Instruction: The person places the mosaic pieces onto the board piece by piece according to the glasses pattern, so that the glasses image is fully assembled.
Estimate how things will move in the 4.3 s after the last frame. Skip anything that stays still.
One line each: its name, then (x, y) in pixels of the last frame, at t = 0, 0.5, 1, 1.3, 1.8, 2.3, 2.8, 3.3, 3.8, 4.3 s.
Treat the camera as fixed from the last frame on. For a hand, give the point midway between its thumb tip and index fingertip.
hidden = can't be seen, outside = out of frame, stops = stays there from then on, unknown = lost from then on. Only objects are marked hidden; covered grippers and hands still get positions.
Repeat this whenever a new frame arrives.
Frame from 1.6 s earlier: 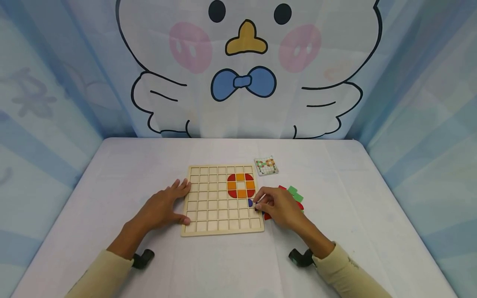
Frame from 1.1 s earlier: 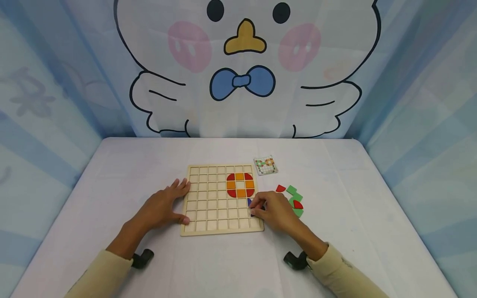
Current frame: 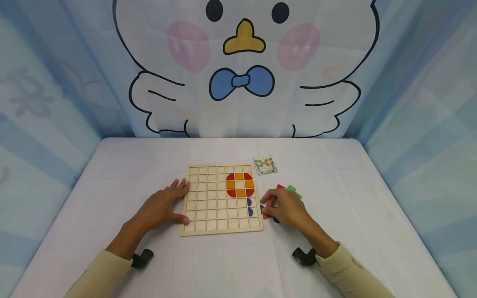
blue semicircle piece: (262, 209) (263, 209) (262, 210) (255, 218) (251, 221) stops
green square piece: hidden hidden hidden hidden hidden hidden (282, 217) (282, 217) (281, 215) (274, 208)
right hand: (264, 206) (262, 209) (262, 209) (255, 218) (252, 221) (253, 219) (269, 203) (277, 207) (283, 214) (276, 205)

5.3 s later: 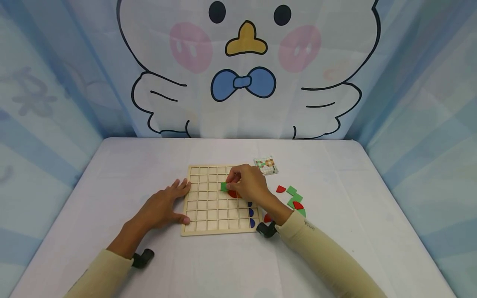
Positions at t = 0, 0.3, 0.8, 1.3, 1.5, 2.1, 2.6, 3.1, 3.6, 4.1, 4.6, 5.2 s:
green square piece: (291, 190) (291, 190) (291, 190) (291, 190) (291, 190) (291, 189) (282, 184) (255, 186) (230, 186) (214, 184) stops
right hand: (228, 185) (224, 182) (226, 183) (256, 180) (271, 181) (290, 189) (282, 183) (256, 183) (233, 183) (218, 182) (215, 185) (231, 180)

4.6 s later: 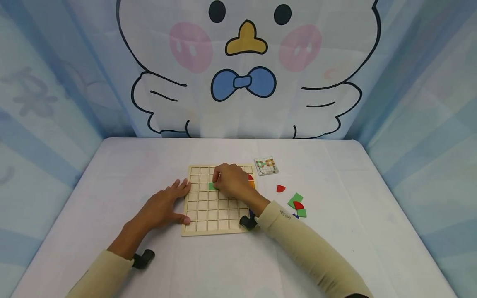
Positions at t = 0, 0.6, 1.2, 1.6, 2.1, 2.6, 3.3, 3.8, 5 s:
red quarter-circle piece: (280, 189) (280, 189) (280, 189) (280, 189) (280, 188) (270, 187) (247, 187) (226, 188) (217, 178)
right hand: (215, 185) (231, 180) (264, 179) (277, 182) (280, 188) (270, 185) (245, 186) (228, 188) (217, 177)

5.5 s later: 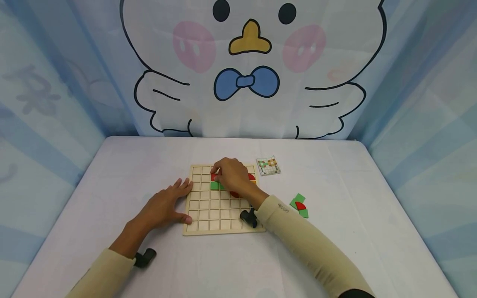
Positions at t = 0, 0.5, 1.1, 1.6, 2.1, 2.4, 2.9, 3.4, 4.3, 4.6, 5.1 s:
right hand: (214, 176) (215, 177) (215, 177) (218, 176) (240, 183) (259, 194) (274, 206) (277, 214) (284, 212) (292, 204) (293, 203)

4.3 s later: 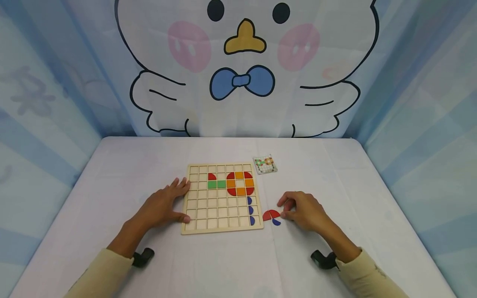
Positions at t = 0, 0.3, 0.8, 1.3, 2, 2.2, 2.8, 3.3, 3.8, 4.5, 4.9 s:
green square piece: hidden (292, 200) (293, 199) (295, 199) (290, 201) (289, 202) (274, 197) (236, 188) (211, 179) (202, 177) (203, 177)
right hand: (281, 210) (288, 202) (290, 200) (294, 198) (289, 201) (288, 201) (273, 196) (240, 185) (214, 177) (206, 175) (209, 175)

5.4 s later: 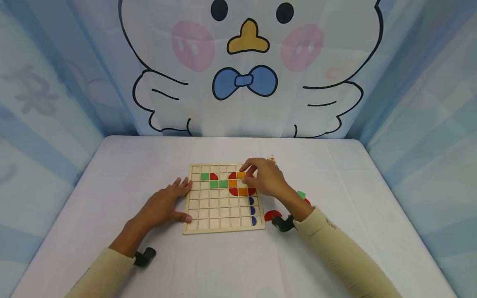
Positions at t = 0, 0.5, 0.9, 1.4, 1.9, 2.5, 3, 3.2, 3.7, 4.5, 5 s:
red quarter-circle piece: (277, 214) (277, 214) (274, 212) (270, 206) (245, 193) (217, 186) (204, 182) (201, 179) (195, 177) stops
right hand: (242, 176) (273, 193) (274, 212) (268, 205) (247, 194) (219, 186) (204, 177) (201, 174) (199, 174) (208, 176) (238, 181)

